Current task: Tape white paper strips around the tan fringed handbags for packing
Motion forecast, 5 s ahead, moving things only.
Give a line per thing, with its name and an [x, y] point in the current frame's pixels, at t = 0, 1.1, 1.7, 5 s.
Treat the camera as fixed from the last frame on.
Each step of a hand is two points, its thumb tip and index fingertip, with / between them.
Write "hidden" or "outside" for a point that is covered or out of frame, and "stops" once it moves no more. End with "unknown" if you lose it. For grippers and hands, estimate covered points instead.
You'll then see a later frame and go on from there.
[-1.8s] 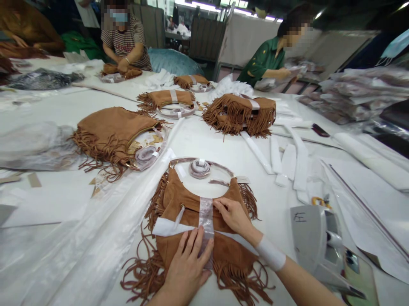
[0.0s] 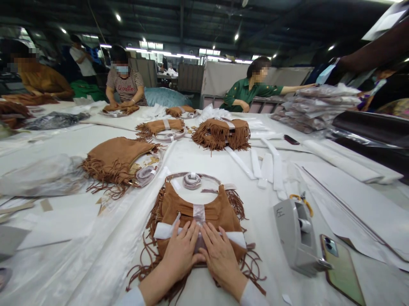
tan fringed handbag with taped paper strip: [197, 225] [198, 228] [199, 229] [210, 227]
left hand: [203, 250]/[201, 227] [193, 205]/[193, 208] [200, 199]/[196, 204] [210, 205]/[205, 211]
right hand: [205, 246]/[200, 228] [205, 202]/[203, 204] [209, 199]/[205, 198] unknown

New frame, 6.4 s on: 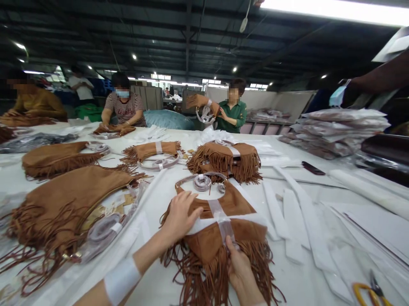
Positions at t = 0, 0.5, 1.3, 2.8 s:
tan fringed handbag with taped paper strip: [217, 223] [205, 232] [205, 229] [207, 227]
left hand: [199, 207]/[198, 195] [195, 266]/[198, 238] [181, 297]/[189, 304] [207, 203]/[202, 206]
right hand: [222, 236]/[224, 237] [216, 260]/[218, 284] [227, 249]/[219, 233] [213, 213]/[209, 203]

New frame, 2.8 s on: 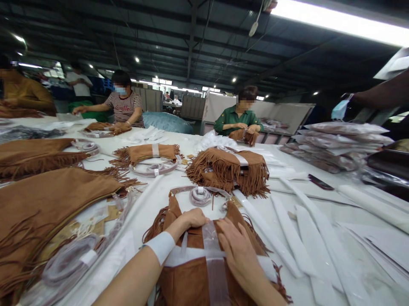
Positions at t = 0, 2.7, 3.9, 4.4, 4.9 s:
tan fringed handbag: [42, 211] [42, 211] [30, 212] outside hidden
left hand: [210, 221]/[204, 225] [78, 274]/[86, 246] [67, 272]/[78, 262] unknown

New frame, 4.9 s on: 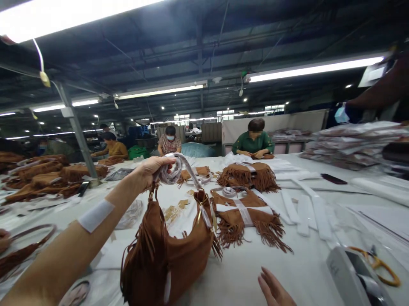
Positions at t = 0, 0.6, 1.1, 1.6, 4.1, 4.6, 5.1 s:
tan fringed handbag: [169, 259] [208, 290] outside outside [214, 293] [245, 256] hidden
bunch of white paper strips: [305, 212] [305, 212] [305, 212] [305, 212] [305, 212] [305, 212] [310, 219]
left hand: [177, 160]/[173, 163] [227, 173]/[225, 173] [167, 254]/[181, 206] [172, 280]/[190, 238] [213, 225]/[210, 228] [211, 216]/[209, 216] [234, 213]/[226, 201]
right hand: [260, 275]/[258, 267] [213, 190]/[217, 179] [225, 215]/[221, 204] [247, 194]/[246, 197] unknown

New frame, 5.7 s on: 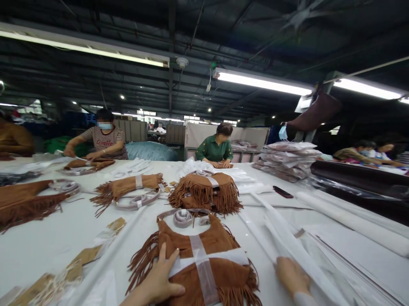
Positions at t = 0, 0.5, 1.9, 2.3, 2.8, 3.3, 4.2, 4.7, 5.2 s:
tan fringed handbag with taped paper strip: [200, 263] [205, 263] [232, 243] stops
bunch of white paper strips: [286, 245] [280, 238] stops
left hand: [178, 295]/[176, 251] [186, 295]/[184, 249] outside/[226, 294] outside outside outside outside outside outside
right hand: [278, 262]/[276, 265] [244, 255]/[245, 249] outside/[263, 295] outside unknown

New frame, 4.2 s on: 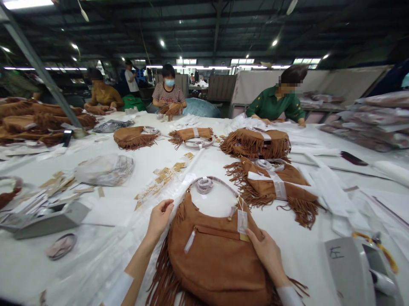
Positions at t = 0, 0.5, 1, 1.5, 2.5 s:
tan fringed handbag: [214, 255] [213, 247] [210, 244] [207, 244] [220, 252]
left hand: [175, 202]/[175, 201] [187, 198]/[184, 203] [184, 187]/[184, 185] [175, 214]/[173, 202] outside/[201, 300]
right hand: [248, 227]/[254, 230] [205, 195]/[203, 204] [183, 195]/[184, 199] [210, 201]/[211, 195] outside

